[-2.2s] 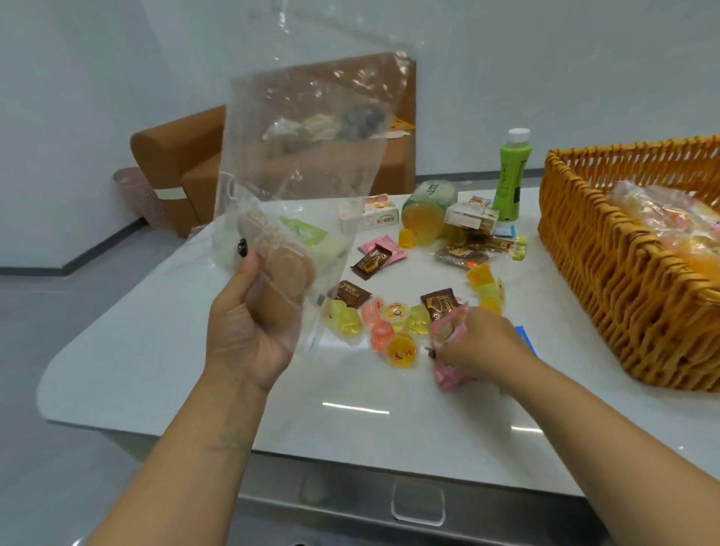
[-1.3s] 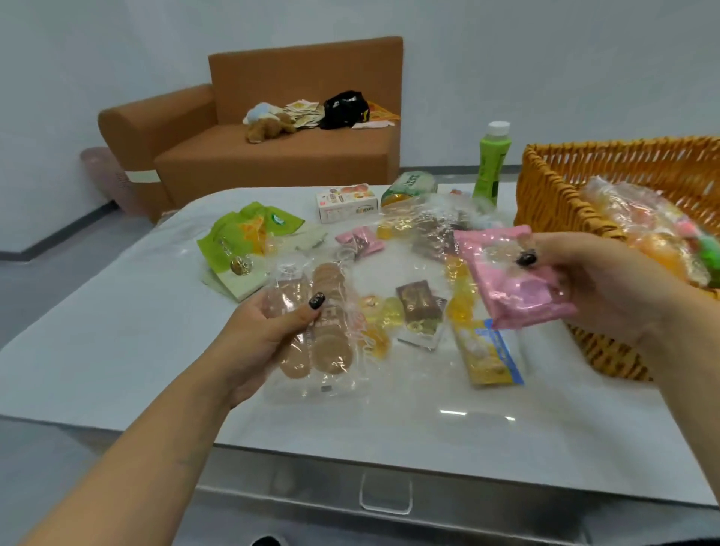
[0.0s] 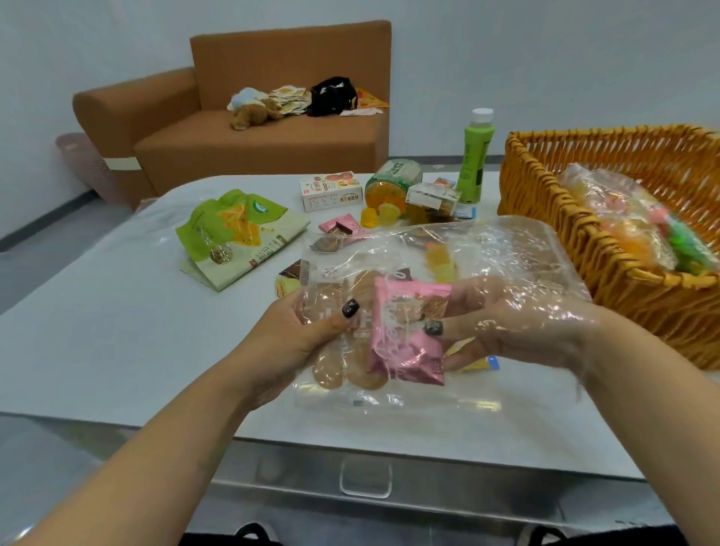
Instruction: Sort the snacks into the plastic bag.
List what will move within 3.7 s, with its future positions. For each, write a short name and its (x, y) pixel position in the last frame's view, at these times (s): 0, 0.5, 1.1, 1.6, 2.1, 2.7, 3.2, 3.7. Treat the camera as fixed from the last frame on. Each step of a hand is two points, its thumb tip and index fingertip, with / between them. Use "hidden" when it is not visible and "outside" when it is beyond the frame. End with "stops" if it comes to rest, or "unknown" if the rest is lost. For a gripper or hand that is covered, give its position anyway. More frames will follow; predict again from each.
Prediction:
clear plastic bag: (439, 310) (435, 334) (327, 273) (305, 267) (309, 272) (256, 257) (335, 292) (362, 293)
clear pack of brown sausages: (343, 332) (365, 313) (273, 285) (259, 276) (261, 276) (225, 274) (287, 313) hidden
pink snack packet with cookie picture: (409, 331) (338, 354) (260, 323) (250, 317) (254, 319) (228, 314) (255, 330) (275, 332)
white and black seaweed packet: (402, 316) (402, 316) (402, 316) (390, 319) (407, 317) (395, 241) (314, 266) (312, 294)
left hand: (357, 310)/(354, 298) (352, 320)/(353, 307) (267, 281)/(272, 278) (258, 274)/(263, 268) (257, 276)/(262, 272) (229, 270)/(229, 267) (267, 290)/(275, 286) (291, 289)/(295, 284)
right hand: (429, 327)/(413, 321) (378, 349)/(372, 349) (432, 255)/(428, 255) (386, 310)/(375, 280) (392, 311)/(432, 274) (413, 249)/(409, 231) (348, 275)/(340, 261) (336, 296)/(344, 304)

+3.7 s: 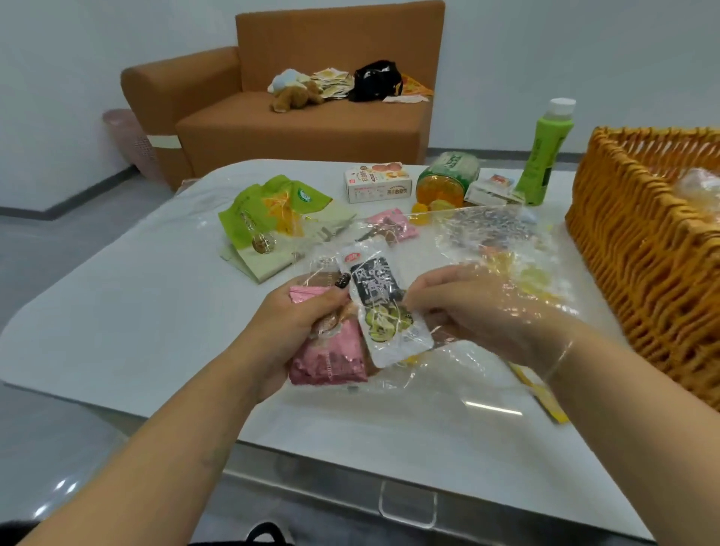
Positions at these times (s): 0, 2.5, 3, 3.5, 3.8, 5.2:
clear plastic bag: (428, 304) (326, 192) (384, 195) (483, 311) (490, 350) (535, 459)
clear pack of brown sausages: hidden (321, 236) (368, 239) (408, 344) (418, 355) (461, 489)
pink snack packet with cookie picture: (327, 340) (313, 270) (359, 278) (379, 416) (382, 414) (399, 484)
white and black seaweed packet: (381, 306) (229, 243) (277, 257) (343, 339) (364, 340) (381, 397)
light pink snack packet: (391, 225) (410, 218) (509, 270) (662, 283) (685, 342) (431, 367)
brown and gold chocolate packet: (380, 234) (417, 256) (448, 289) stops
left hand: (350, 294)/(350, 287) (274, 221)/(302, 224) (326, 220)/(352, 212) (398, 347)/(390, 334) (410, 355)/(379, 338) (438, 402)/(428, 384)
right hand: (399, 306)/(413, 319) (418, 231)/(426, 232) (501, 289)/(509, 287) (657, 283)/(646, 266) (665, 321)/(653, 316) unknown

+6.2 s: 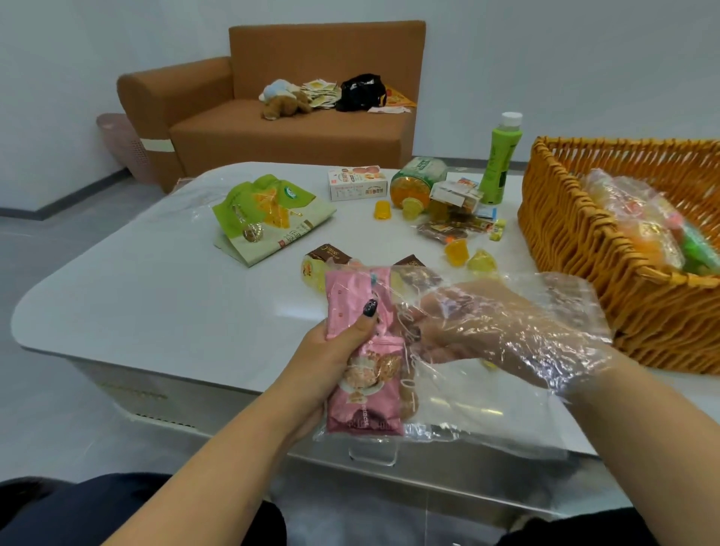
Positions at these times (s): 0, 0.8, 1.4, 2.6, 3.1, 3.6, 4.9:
clear plastic bag: (456, 360) (345, 289) (375, 331) (299, 333) (290, 318) (282, 318) (273, 331)
clear pack of brown sausages: (408, 383) (317, 310) (338, 344) (277, 346) (258, 328) (252, 323) (242, 336)
pink snack packet with cookie picture: (367, 386) (300, 347) (304, 370) (233, 363) (219, 346) hidden (213, 348)
light pink snack packet: (359, 302) (252, 281) (288, 293) (243, 299) (230, 288) (224, 285) (231, 297)
yellow and blue snack packet: hidden (481, 336) (446, 303) (313, 368) (289, 349) (285, 344) (280, 365)
brown and gold chocolate packet: (414, 271) (414, 271) (414, 271) (414, 271) (413, 273) (423, 243) (281, 348)
left hand: (380, 318)/(389, 325) (289, 274)/(298, 290) (310, 300)/(322, 316) (258, 298)/(242, 309) (241, 286)/(191, 250) (283, 386)/(247, 263) (240, 389)/(216, 277)
right hand: (399, 343)/(390, 335) (457, 334)/(489, 316) (440, 299)/(430, 291) (367, 302)/(365, 295) (411, 271)/(425, 253) (425, 259)/(423, 250) (304, 359)/(299, 363)

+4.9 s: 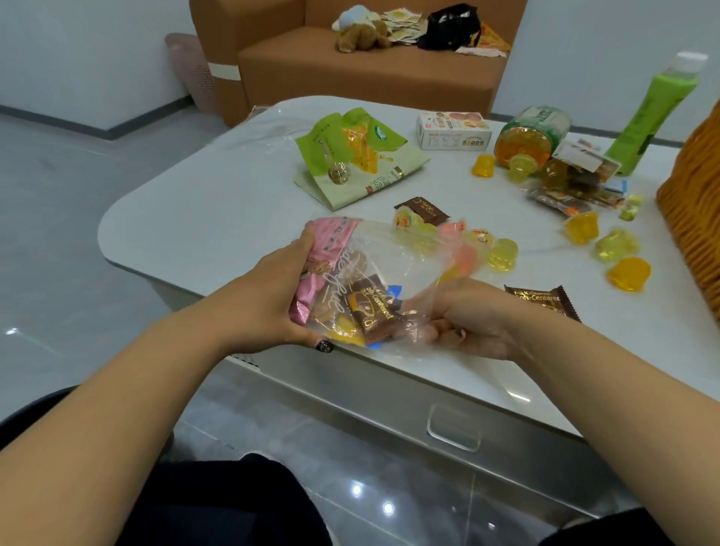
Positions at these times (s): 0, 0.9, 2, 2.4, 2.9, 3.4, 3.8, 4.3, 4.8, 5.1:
clear plastic bag: (371, 287) (382, 287) (389, 299) (385, 300) (378, 304) (392, 301) (398, 295) (366, 278) (357, 277) (372, 284)
clear pack of brown sausages: (338, 287) (344, 289) (351, 288) (344, 290) (342, 293) (347, 295) (354, 293) (324, 276) (316, 277) (322, 285)
pink snack packet with cookie picture: (306, 295) (317, 300) (328, 299) (315, 300) (314, 301) (322, 305) (329, 307) (301, 285) (294, 283) (298, 289)
light pink snack packet: (331, 241) (333, 238) (342, 236) (343, 238) (342, 240) (344, 240) (340, 239) (305, 229) (306, 230) (321, 237)
yellow and blue snack packet: (358, 323) (373, 323) (377, 329) (369, 330) (360, 343) (369, 341) (375, 341) (359, 318) (350, 320) (351, 331)
brown and gold chocolate packet: (371, 306) (374, 313) (371, 318) (367, 321) (363, 325) (375, 319) (382, 312) (360, 295) (354, 296) (359, 306)
brown and gold chocolate packet: (543, 303) (543, 303) (532, 325) (447, 317) (402, 296) (396, 268) (396, 272) (361, 249) (356, 250) (365, 261)
dark brown Trans chocolate packet: (422, 211) (422, 211) (422, 211) (422, 211) (422, 211) (422, 211) (422, 211) (422, 211) (418, 196) (489, 223)
left hand: (331, 345)/(314, 216) (343, 350)/(330, 236) (350, 360)/(353, 232) (340, 356)/(349, 243) (342, 360)/(348, 244) (348, 355)/(356, 240) (361, 350)/(354, 239) (337, 325)/(316, 221) (329, 331)/(310, 224) (328, 337)/(326, 232)
right hand: (403, 324)/(395, 327) (396, 315)/(407, 340) (511, 282)/(522, 292) (444, 310)/(426, 304) (407, 288)/(409, 273) (399, 277)/(396, 268) (395, 290)/(387, 293) (494, 217)/(471, 208) (408, 198)/(426, 196) (488, 210)/(497, 178)

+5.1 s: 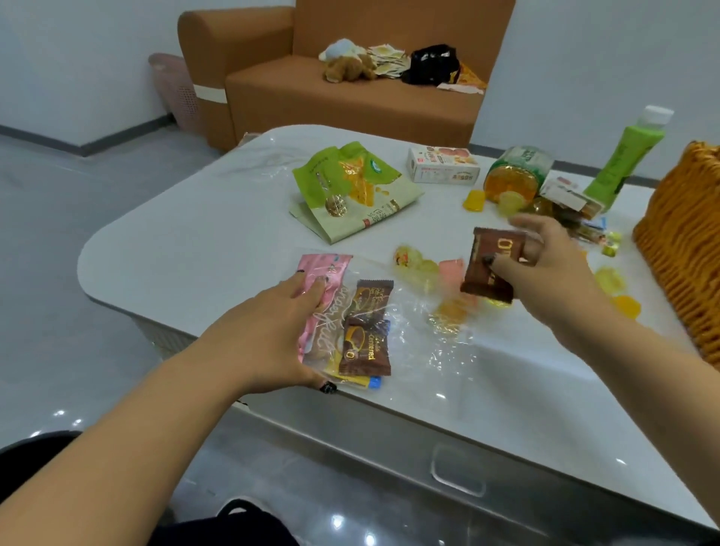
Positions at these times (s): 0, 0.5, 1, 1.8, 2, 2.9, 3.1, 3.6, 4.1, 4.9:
clear plastic bag: (377, 324) (431, 363) (432, 352) (438, 359) (438, 359) (438, 359) (438, 359) (438, 359) (419, 352) (425, 345)
clear pack of brown sausages: (327, 326) (385, 361) hidden hidden hidden hidden hidden hidden hidden hidden
pink snack packet with cookie picture: (307, 335) (347, 366) (349, 359) (318, 328) stops
light pink snack packet: (323, 274) (376, 296) (367, 290) hidden hidden (346, 286) (346, 286) (346, 286) (346, 286) (368, 286)
yellow and blue snack packet: (359, 376) (417, 423) (431, 415) (434, 406) (434, 406) (434, 406) (434, 406) (434, 406) (429, 405) (421, 403)
brown and gold chocolate packet: (366, 348) (422, 401) (428, 388) (438, 369) (438, 369) (438, 369) (438, 369) hidden hidden (426, 385)
brown and gold chocolate packet: (370, 301) (431, 324) (424, 319) (419, 305) stops
dark brown Trans chocolate packet: (493, 265) (457, 371) (398, 371) (403, 371) (403, 371) (403, 371) (403, 371) (403, 371) (403, 371) (388, 372)
clear and orange meat snack packet: (549, 237) (549, 237) (549, 237) (549, 237) (549, 237) (472, 249) (469, 273) (518, 333) (549, 363) (422, 332)
left hand: (335, 383)/(330, 270) (395, 427)/(391, 294) (404, 414)/(386, 287) (456, 300)/(419, 224) (449, 291)/(409, 220) (498, 189)/(532, 224) (506, 268)/(523, 270) (578, 319)/(545, 293) (558, 455)/(520, 338) (393, 318)/(371, 272)
right hand: (495, 254)/(501, 222) (468, 382)/(472, 382) (435, 372)/(437, 378) (524, 261)/(533, 242) (509, 257)/(526, 247) (556, 326)/(553, 255) (591, 359)/(561, 340) (620, 347)/(606, 321) (609, 384)/(590, 369) (480, 351)/(478, 341)

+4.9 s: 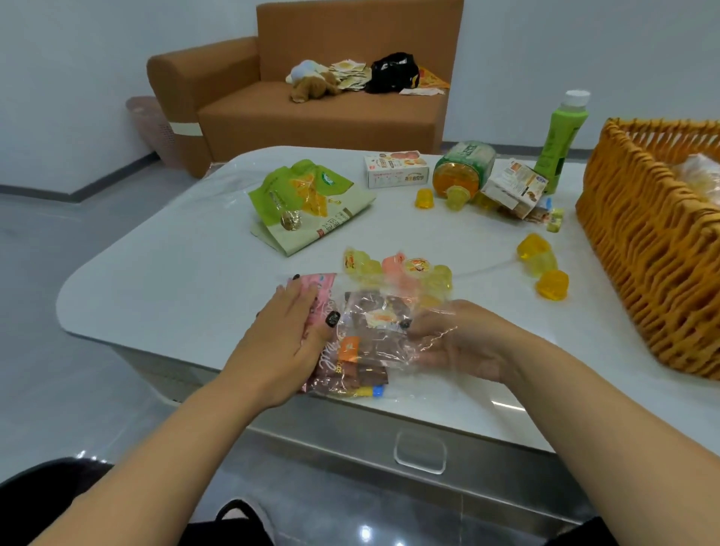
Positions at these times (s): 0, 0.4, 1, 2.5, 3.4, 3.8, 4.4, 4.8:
pink snack packet with cookie picture: (273, 335) (273, 335) (273, 335) (273, 335) (273, 335) (273, 335) (273, 335) (294, 379)
light pink snack packet: (318, 290) (315, 289) (316, 289) (303, 287) (303, 287) (303, 287) (311, 290) (317, 292)
yellow and blue snack packet: (368, 391) (368, 391) (371, 384) (378, 365) stops
brown and gold chocolate packet: (360, 302) (356, 301) (346, 306) hidden hidden hidden hidden hidden
clear and orange meat snack packet: (377, 326) (393, 326) (369, 325) hidden hidden hidden (371, 307) (360, 313)
green-edged brown snack packet: (548, 218) (548, 218) (548, 218) hidden (495, 245) (491, 269) (497, 318) (432, 333)
white and brown drink carton: (514, 187) (514, 187) (514, 187) (512, 183) (501, 209) (509, 225) stops
blue and white sachet: hidden hidden hidden hidden (483, 198) (496, 226) stops
orange jelly cup: (532, 248) (532, 248) (532, 248) (532, 248) (499, 269) (461, 286) stops
green jelly cup: (541, 263) (541, 263) (541, 263) (541, 263) (524, 297) (503, 305) stops
orange jelly cup: (552, 285) (552, 285) (552, 285) (552, 285) (555, 321) (552, 326) (565, 313) (565, 313)
orange jelly cup: hidden hidden hidden (482, 196) (455, 202) (464, 229) stops
left hand: (327, 316)/(311, 277) (327, 322)/(311, 276) (326, 324)/(312, 274) (423, 242)/(398, 211) (445, 244)/(423, 209) (420, 259)/(398, 221) (373, 275)/(357, 240) (325, 309)/(314, 271)
right hand: (409, 336)/(405, 327) (414, 321)/(412, 326) (381, 340)/(386, 343) (502, 210)/(540, 183) (510, 259)/(515, 216) (504, 273)/(500, 266) (491, 306)/(483, 305) (433, 320)/(428, 321)

